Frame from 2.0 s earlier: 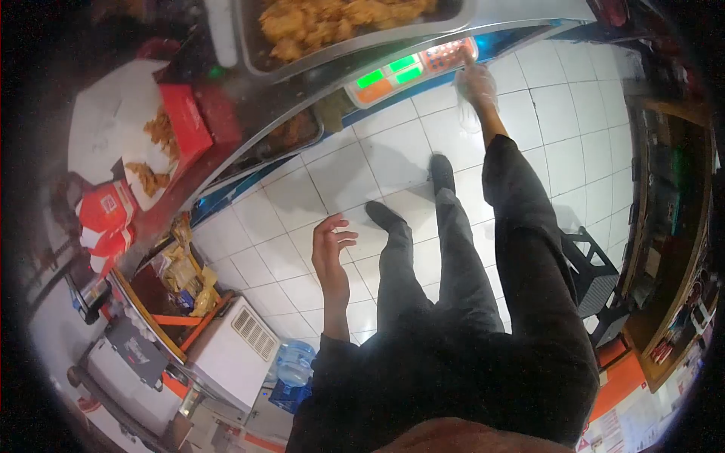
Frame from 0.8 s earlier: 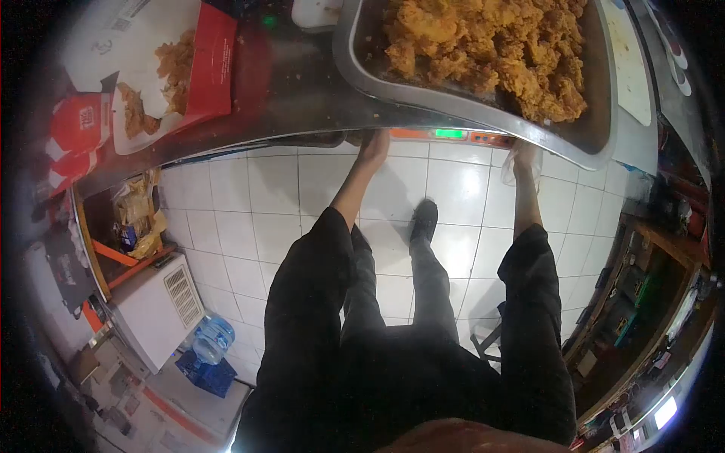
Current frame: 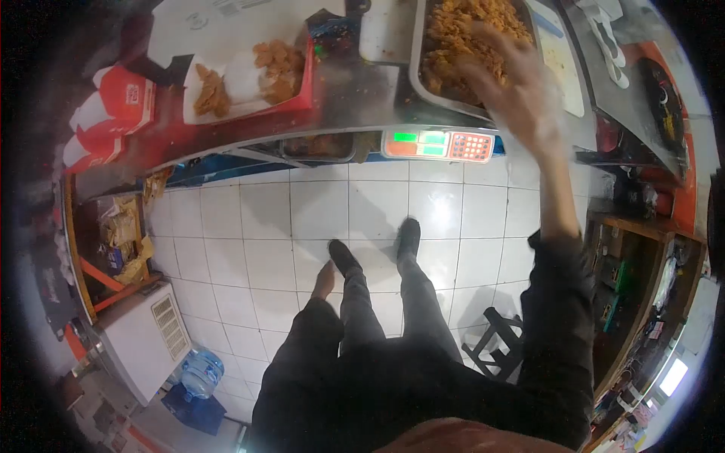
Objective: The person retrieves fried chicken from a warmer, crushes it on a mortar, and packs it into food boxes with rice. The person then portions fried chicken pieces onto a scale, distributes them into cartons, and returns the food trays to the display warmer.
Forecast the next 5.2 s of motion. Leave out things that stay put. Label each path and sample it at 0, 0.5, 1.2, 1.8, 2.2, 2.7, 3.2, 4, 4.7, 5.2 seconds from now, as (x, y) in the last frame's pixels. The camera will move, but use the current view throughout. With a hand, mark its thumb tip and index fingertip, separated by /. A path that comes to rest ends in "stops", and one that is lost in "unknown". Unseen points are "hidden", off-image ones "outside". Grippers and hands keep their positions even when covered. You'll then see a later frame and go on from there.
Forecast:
portion of fried chicken pieces: hidden hidden (533, 75) (512, 194) (454, 137) hidden hidden hidden hidden hidden
left hand: (333, 267)/(331, 257) (312, 302)/(310, 290) (312, 302)/(309, 296) (329, 263)/(330, 260) (323, 296)/(323, 291) (319, 302)/(319, 298) (318, 291)/(318, 287) (316, 298)/(317, 293) (315, 292)/(315, 287) (328, 295)/(326, 290)
right hand: (479, 64)/(484, 36) (446, 63)/(433, 39) (521, 59)/(520, 40) (522, 198)/(507, 166) (455, 124)/(454, 116) (438, 127)/(455, 117) (466, 55)/(488, 41) (548, 54)/(545, 53) (452, 122)/(462, 115) (483, 161)/(494, 139)

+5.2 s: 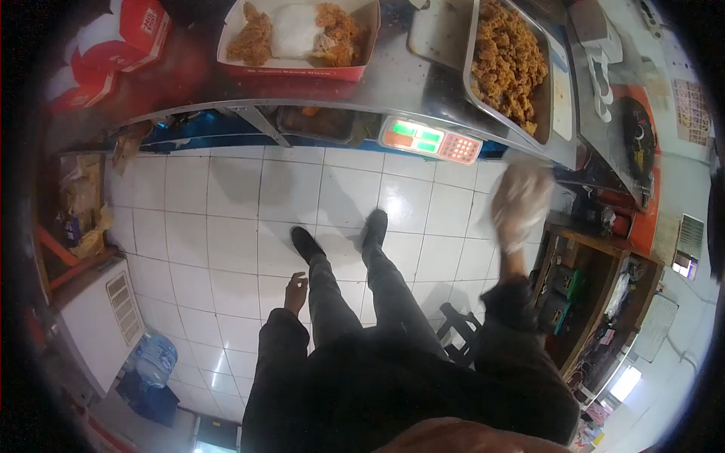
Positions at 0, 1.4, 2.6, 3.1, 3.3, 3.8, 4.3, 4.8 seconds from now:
translucent plastic bowl: hidden hidden hidden hidden hidden hidden (438, 159) (278, 81)
portion of fried chicken pieces: hidden hidden hidden hidden hidden hidden (437, 158) (255, 74)
left hand: (306, 279)/(303, 273) (304, 276)/(300, 269) (302, 278)/(299, 272) (299, 281)/(297, 275) (302, 278)/(300, 272) (306, 271)/(304, 266) (312, 287)/(306, 279) (134, 58)/(82, 83)
right hand: (506, 164)/(520, 148) (543, 88)/(549, 69) (445, 125)/(444, 115) (473, 188)/(484, 165) (542, 83)/(550, 65) (455, 135)/(465, 135) (459, 178)/(460, 170) (361, 90)/(363, 72)

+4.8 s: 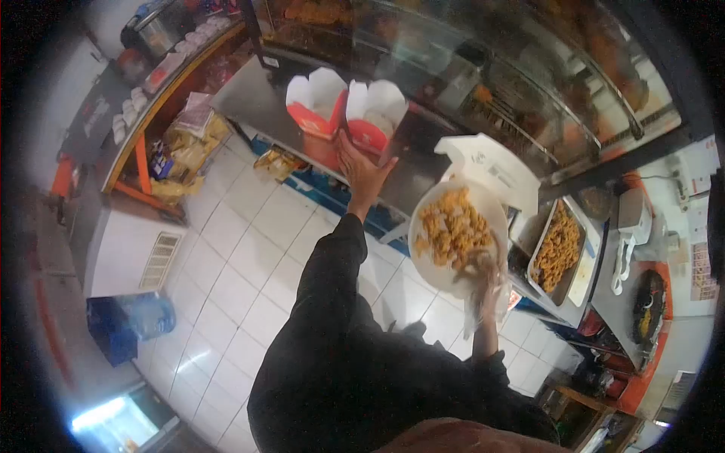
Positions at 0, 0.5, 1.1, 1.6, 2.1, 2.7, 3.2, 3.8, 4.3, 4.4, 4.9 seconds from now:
translucent plastic bowl: (458, 236) (420, 109) (397, 80) (413, 81) (489, 316) (495, 288) (497, 277) stops
red and white carton: (374, 119) (384, 151) (396, 145) (390, 148) (380, 144) stops
portion of fried chicken pieces: (453, 229) (424, 114) (386, 109) (384, 147) (384, 143) hidden hidden hidden hidden hidden hidden
left hand: (389, 157)/(346, 132) (390, 171)/(356, 142) (395, 176)/(362, 141) (395, 180)/(360, 149) (380, 196)/(351, 166) (333, 330)/(317, 315) (354, 347)/(347, 334) (360, 355)/(359, 347) (359, 350)/(359, 343) (349, 348)/(349, 341) (328, 372)/(325, 366)
right hand: (493, 263)/(492, 250) (463, 114)/(481, 100) (429, 120)/(445, 85) (463, 127)/(467, 82) (505, 332)/(508, 320) (500, 288)/(494, 287) (504, 321)/(503, 320) (504, 310)/(504, 308) (532, 316)/(537, 311) (561, 316)/(565, 312) (542, 255)/(552, 250)

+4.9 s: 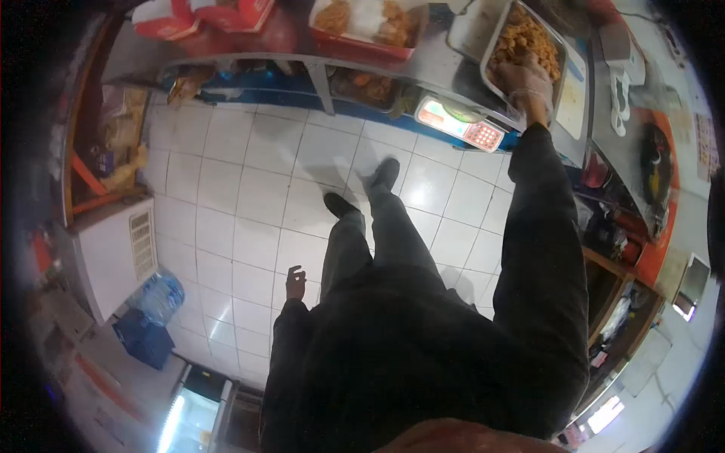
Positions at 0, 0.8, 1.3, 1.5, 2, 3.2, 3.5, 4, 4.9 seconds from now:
portion of fried chicken pieces: hidden (541, 84) (545, 151) (517, 159) hidden hidden hidden hidden hidden
left hand: (303, 271)/(299, 265) (300, 261)/(297, 254) (308, 243)/(304, 236) (309, 241)/(305, 235) (309, 268)/(305, 263) (314, 258)/(310, 253) stops
right hand: (506, 64)/(520, 60) (552, 60)/(548, 59) (557, 136)/(544, 124) (529, 149)/(516, 136) (477, 112)/(477, 104) (473, 123)/(467, 122) (485, 108)/(490, 102) (512, 64)/(513, 51) (556, 64)/(542, 54)

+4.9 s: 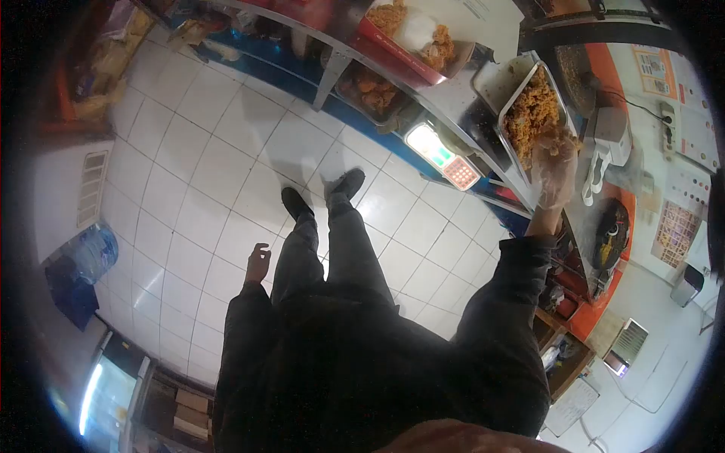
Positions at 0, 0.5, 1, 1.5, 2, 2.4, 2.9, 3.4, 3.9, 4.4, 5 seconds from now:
translucent plastic bowl: (455, 140) (455, 140) (455, 140) (455, 140) (455, 140) (455, 140) (455, 140) (455, 140) (450, 157) (403, 125) hidden
portion of fried chicken pieces: hidden hidden (451, 135) (451, 135) (451, 135) (451, 135) (451, 135) (451, 146) (450, 156) (394, 125) outside
left hand: (268, 252)/(266, 246) (268, 252)/(266, 246) (268, 256)/(266, 250) (272, 255)/(271, 250) (270, 250)/(269, 244) (269, 255)/(267, 249) (270, 253)/(268, 247) (268, 249)/(266, 243) (280, 234)/(277, 227) (224, 114)/(207, 96) outside
right hand: (566, 138)/(557, 125) (503, 172)/(493, 154) (473, 141)/(469, 139) (471, 146)/(469, 140) (463, 156)/(467, 149) (459, 163)/(458, 156) (526, 156)/(541, 148) (472, 167)/(474, 164) (452, 164)/(463, 159) (458, 129)/(440, 115) unknown

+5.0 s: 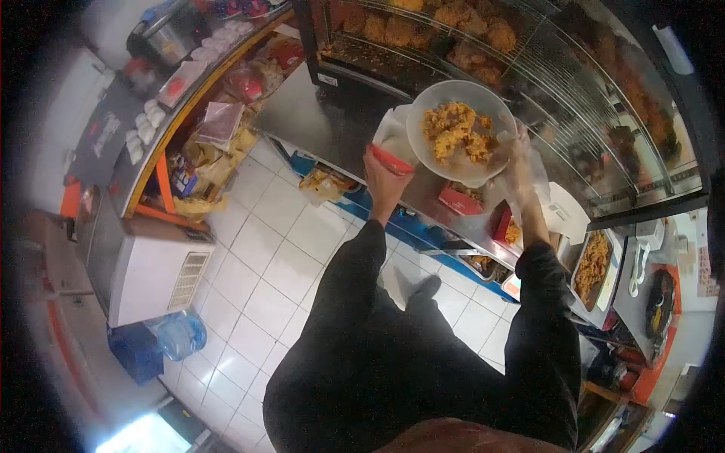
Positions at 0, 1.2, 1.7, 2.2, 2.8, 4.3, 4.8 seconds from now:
metal tray of fried chicken: (592, 270) (592, 270) (592, 270) (592, 270) (594, 263) outside outside
translucent plastic bowl: (461, 131) (465, 115) (600, 320) (509, 303) hidden hidden hidden
red and white carton: (394, 145) (404, 150) (414, 146) stops
portion of fried chicken pieces: (458, 131) (405, 148) (413, 151) stops
sliding glass door: hidden hidden hidden hidden hidden (605, 120) (426, 1)
left hand: (414, 169)/(370, 143) (421, 178)/(378, 152) (464, 231)/(446, 212) (569, 283)/(571, 272) (582, 266)/(573, 262) outside outside
right hand: (505, 139)/(503, 123) (504, 144)/(523, 116) (582, 340)/(582, 339) (523, 301)/(523, 302) (589, 305)/(591, 298) outside (475, 6)/outside

